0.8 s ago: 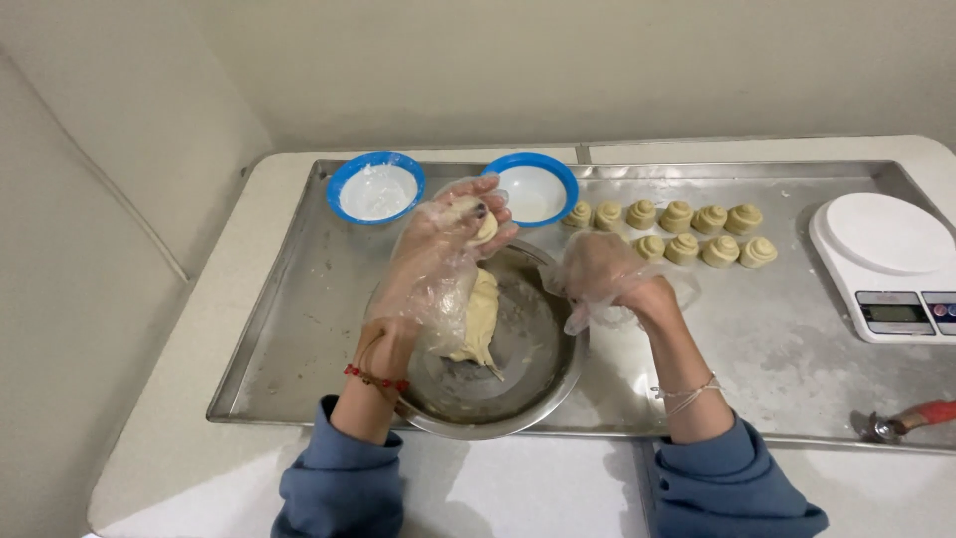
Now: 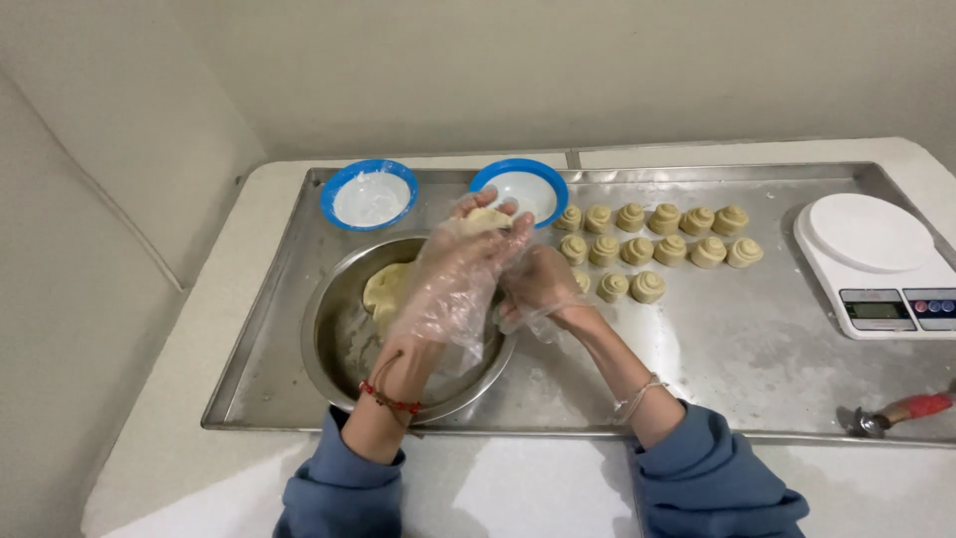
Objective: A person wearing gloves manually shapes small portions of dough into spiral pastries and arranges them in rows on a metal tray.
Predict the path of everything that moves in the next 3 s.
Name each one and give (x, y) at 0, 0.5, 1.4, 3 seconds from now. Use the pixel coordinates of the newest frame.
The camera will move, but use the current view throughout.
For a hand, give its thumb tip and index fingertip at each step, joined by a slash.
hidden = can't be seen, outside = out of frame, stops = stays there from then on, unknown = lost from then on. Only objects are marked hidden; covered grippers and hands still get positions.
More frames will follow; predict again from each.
small piece of dough: (487, 223) (608, 260) (624, 259) (644, 236)
left hand: (496, 235)/(492, 195) (618, 281)/(614, 220) (546, 229)/(586, 208) (549, 225)/(625, 195)
right hand: (501, 284)/(502, 263) (661, 227)/(605, 255) (646, 205)/(604, 238) (759, 233)/(662, 173)

